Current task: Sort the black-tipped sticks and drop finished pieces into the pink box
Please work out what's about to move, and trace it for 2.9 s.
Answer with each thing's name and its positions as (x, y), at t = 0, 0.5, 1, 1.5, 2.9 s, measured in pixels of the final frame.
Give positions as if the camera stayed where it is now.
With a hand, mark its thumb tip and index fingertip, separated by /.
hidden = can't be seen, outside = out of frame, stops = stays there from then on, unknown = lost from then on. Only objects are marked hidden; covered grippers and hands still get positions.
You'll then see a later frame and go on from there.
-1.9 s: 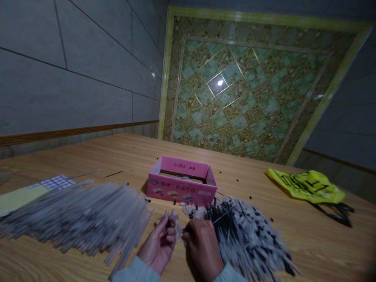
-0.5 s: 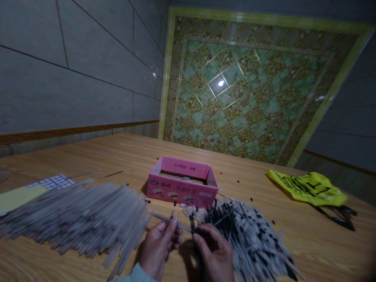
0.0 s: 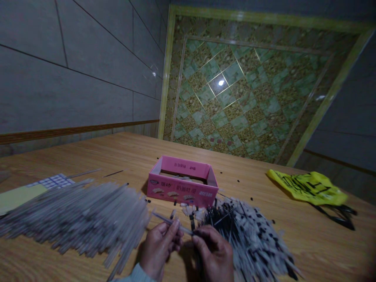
translucent plastic tube: (173, 224) (171, 222) (175, 228) (191, 226) (191, 235)
left hand: (180, 221)/(181, 233) (176, 219)/(179, 227) (178, 220)/(181, 228) (187, 231)/(189, 225) (179, 237)/(188, 235)
right hand: (196, 236)/(194, 239) (191, 236)/(188, 240) (195, 236)/(192, 237) (216, 218)/(215, 212) (205, 229)/(200, 234)

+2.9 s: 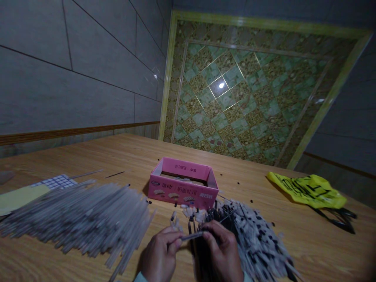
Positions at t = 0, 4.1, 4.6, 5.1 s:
right hand: (205, 230)/(201, 235) (160, 224)/(157, 223) (118, 269)/(121, 269) (196, 213)/(197, 209)

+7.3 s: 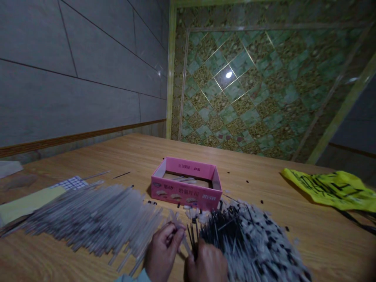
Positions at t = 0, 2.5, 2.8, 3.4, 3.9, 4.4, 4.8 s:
translucent plastic tube: (182, 234) (177, 233) (160, 217) (164, 219) (165, 221) (166, 222) (173, 227)
left hand: (185, 230)/(187, 228) (179, 224)/(179, 231) (164, 219)/(162, 215) (165, 220)/(167, 216) (168, 220)/(168, 217) (170, 220)/(170, 219) (177, 224)/(177, 228)

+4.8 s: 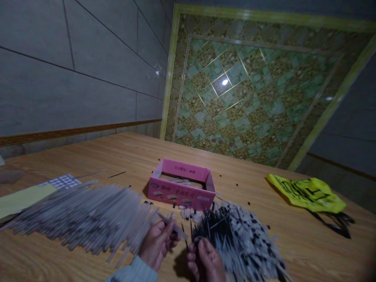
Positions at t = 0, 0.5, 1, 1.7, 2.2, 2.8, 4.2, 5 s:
translucent plastic tube: (172, 225) (175, 227) (173, 226) (175, 227) (175, 228) (175, 230) stops
left hand: (176, 222)/(175, 226) (179, 224)/(178, 227) (177, 223)/(176, 226) (179, 224)/(178, 227) (180, 224)/(178, 228) (180, 226)/(177, 229) (181, 228)/(178, 233) (181, 228)/(177, 234)
right hand: (198, 241)/(195, 241) (203, 241)/(197, 241) (197, 244)/(192, 250) (197, 245)/(196, 240) (194, 247)/(196, 244) (194, 248)/(195, 246) (194, 248)/(192, 258) (192, 249)/(191, 258)

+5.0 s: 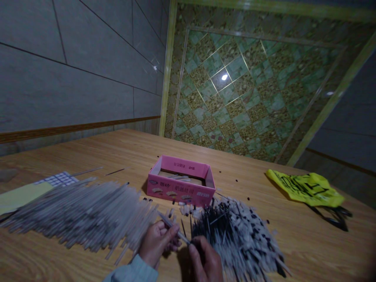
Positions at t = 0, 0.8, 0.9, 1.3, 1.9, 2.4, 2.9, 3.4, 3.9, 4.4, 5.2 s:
translucent plastic tube: (175, 229) (171, 224) (171, 225) (169, 225) (180, 222) (193, 233) (193, 241) (193, 231) (191, 177) hidden hidden
translucent plastic tube: hidden hidden hidden hidden hidden hidden hidden hidden hidden (153, 216) (163, 213)
left hand: (180, 224)/(176, 230) (175, 219)/(176, 223) (174, 218)/(176, 223) (171, 217)/(177, 220) (181, 228)/(186, 229) (177, 236)/(187, 236) (182, 245)/(183, 256) (179, 233)/(182, 230) (153, 221)/(159, 214) (142, 225)/(148, 213) (155, 219)/(158, 216)
right hand: (192, 245)/(191, 254) (189, 233)/(188, 250) (188, 225)/(187, 232) (183, 209)/(181, 209) (204, 218)/(201, 214) (207, 231)/(202, 229) (202, 235)/(200, 237) (205, 226)/(203, 227) (201, 174)/(199, 174) (194, 216)/(190, 213) (190, 246)/(188, 241)

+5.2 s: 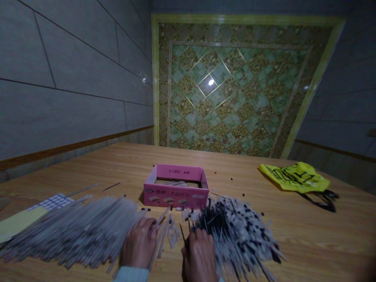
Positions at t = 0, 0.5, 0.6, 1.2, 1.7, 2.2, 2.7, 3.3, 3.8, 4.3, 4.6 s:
translucent plastic tube: (160, 219) (171, 225) (176, 229) (166, 225) (166, 222) (168, 225) (164, 221) (163, 221) (162, 218) (165, 221) (166, 221)
thin black stick: (183, 236) (183, 236) (183, 236) (183, 236) (180, 244) (192, 221) (179, 229) hidden hidden hidden hidden
left hand: (154, 226)/(157, 223) (174, 229)/(174, 233) (180, 232)/(178, 239) (171, 223)/(170, 230) (169, 222)/(171, 222) (163, 226)/(172, 221) (157, 223)/(166, 217) (164, 225)/(169, 217) (163, 222)/(166, 215) (164, 225)/(169, 216) (164, 225)/(169, 216)
right hand: (189, 247)/(187, 243) (205, 231)/(199, 232) (206, 233)/(201, 235) (195, 247)/(191, 249) (193, 253)/(189, 255) (199, 228)/(199, 228) (204, 237)/(200, 240) (186, 232)/(183, 237) (187, 223)/(183, 222) (187, 217)/(184, 215) (188, 217)/(184, 213)

